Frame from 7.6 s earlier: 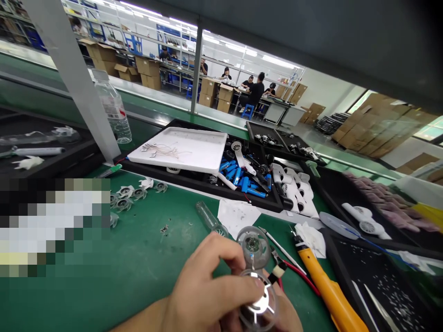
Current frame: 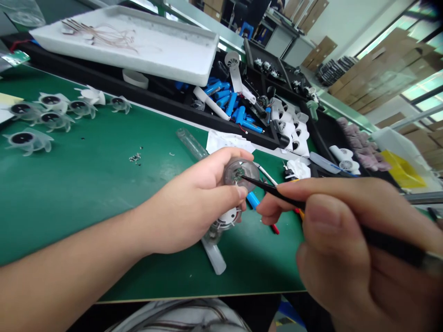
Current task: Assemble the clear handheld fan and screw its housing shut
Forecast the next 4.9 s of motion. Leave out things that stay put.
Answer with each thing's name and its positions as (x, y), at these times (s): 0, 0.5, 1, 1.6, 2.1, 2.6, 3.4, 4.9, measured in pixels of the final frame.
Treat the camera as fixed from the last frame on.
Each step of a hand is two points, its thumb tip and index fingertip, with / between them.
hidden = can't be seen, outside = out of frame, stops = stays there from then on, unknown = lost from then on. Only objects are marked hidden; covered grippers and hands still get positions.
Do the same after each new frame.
clear handheld fan body with wired battery: (232, 198) (231, 196) (225, 196) (234, 191) (229, 196) (236, 191) (232, 191) (255, 176)
black tweezers: (339, 221) (321, 170) (365, 189) (248, 155) stops
left hand: (251, 189)/(258, 166) (245, 194)/(253, 175) (246, 182)/(248, 162) (237, 153)/(253, 150) (247, 162)/(255, 156) (250, 160)/(251, 158) (239, 159)/(226, 175) (236, 165)/(242, 148)
right hand: (315, 201)/(285, 202) (275, 159)/(271, 202) (416, 184)/(345, 197) (270, 200)/(253, 184) (251, 192)/(239, 193) unknown

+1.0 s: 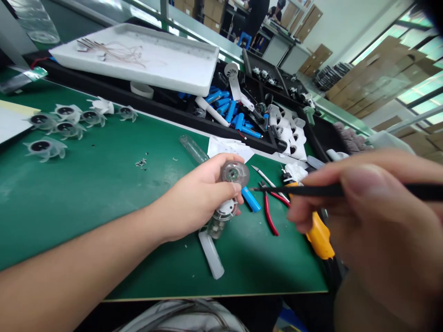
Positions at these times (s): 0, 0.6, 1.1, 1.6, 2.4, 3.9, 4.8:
clear handheld fan body with wired battery: (227, 198) (235, 194) (231, 198) (237, 194) (233, 194) (254, 180) (262, 184)
translucent fan blade rotor: hidden hidden hidden hidden hidden (225, 165) (226, 175)
black tweezers: (346, 191) (248, 160) stops
left hand: (246, 185)/(248, 167) (238, 159)/(252, 155) (247, 167)/(254, 162) (249, 165)/(251, 163) (239, 164)/(228, 179) (237, 170)/(242, 154) (227, 185)/(251, 159)
right hand: (385, 186)/(331, 198) (268, 202)/(252, 187) (251, 195)/(240, 196) outside (223, 201)/(225, 172) (264, 173)/(260, 145) (273, 169)/(254, 151)

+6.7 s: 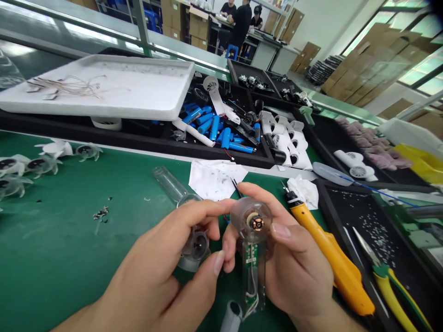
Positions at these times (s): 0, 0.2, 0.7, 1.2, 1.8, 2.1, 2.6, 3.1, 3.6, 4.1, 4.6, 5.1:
clear handheld fan body with wired battery: (253, 245) (253, 245) (247, 245) (247, 245) (241, 255) (243, 258) (259, 247) (254, 242) (252, 239) (247, 243) (246, 248) (251, 245)
translucent fan blade rotor: (197, 246) (196, 246) (196, 243) (197, 242) (193, 250) (194, 261) (200, 241) (204, 223) (201, 210) (213, 232) (229, 236) (234, 242)
left hand: (211, 247)/(232, 213) (210, 250)/(230, 214) (211, 248)/(227, 210) (216, 243)/(233, 208) (229, 248)/(237, 217) (232, 252)/(251, 223) (213, 253)/(231, 207) (206, 211)/(226, 201) (199, 197)/(219, 196) (224, 246)/(212, 199) (218, 252)/(229, 217) (212, 252)/(237, 243)
right hand: (270, 222)/(242, 191) (271, 223)/(245, 189) (264, 227)/(239, 191) (265, 232)/(243, 191) (247, 259)/(235, 207) (247, 258)/(240, 212) (262, 237)/(257, 203) (255, 228)/(254, 199) (256, 217)/(251, 193) (233, 234)/(225, 229) (239, 231)/(231, 237) (242, 237)/(240, 238)

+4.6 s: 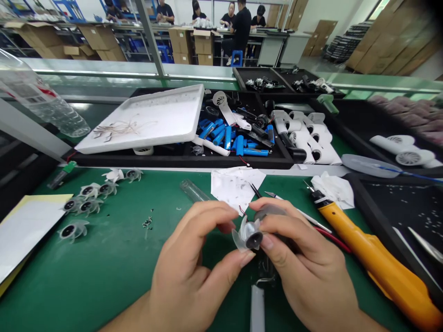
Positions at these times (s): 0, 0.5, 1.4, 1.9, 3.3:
translucent fan blade rotor: (249, 236) (255, 242) (252, 236) (251, 234) (254, 253)
left hand: (242, 251)/(246, 220) (236, 251)/(255, 241) (248, 241)/(259, 228) (246, 237)/(256, 230) (267, 271)/(264, 245)
right hand: (259, 232)/(252, 238) (263, 238)/(260, 238) (266, 229)/(258, 252) (263, 239)/(260, 258) (257, 264)/(242, 258)

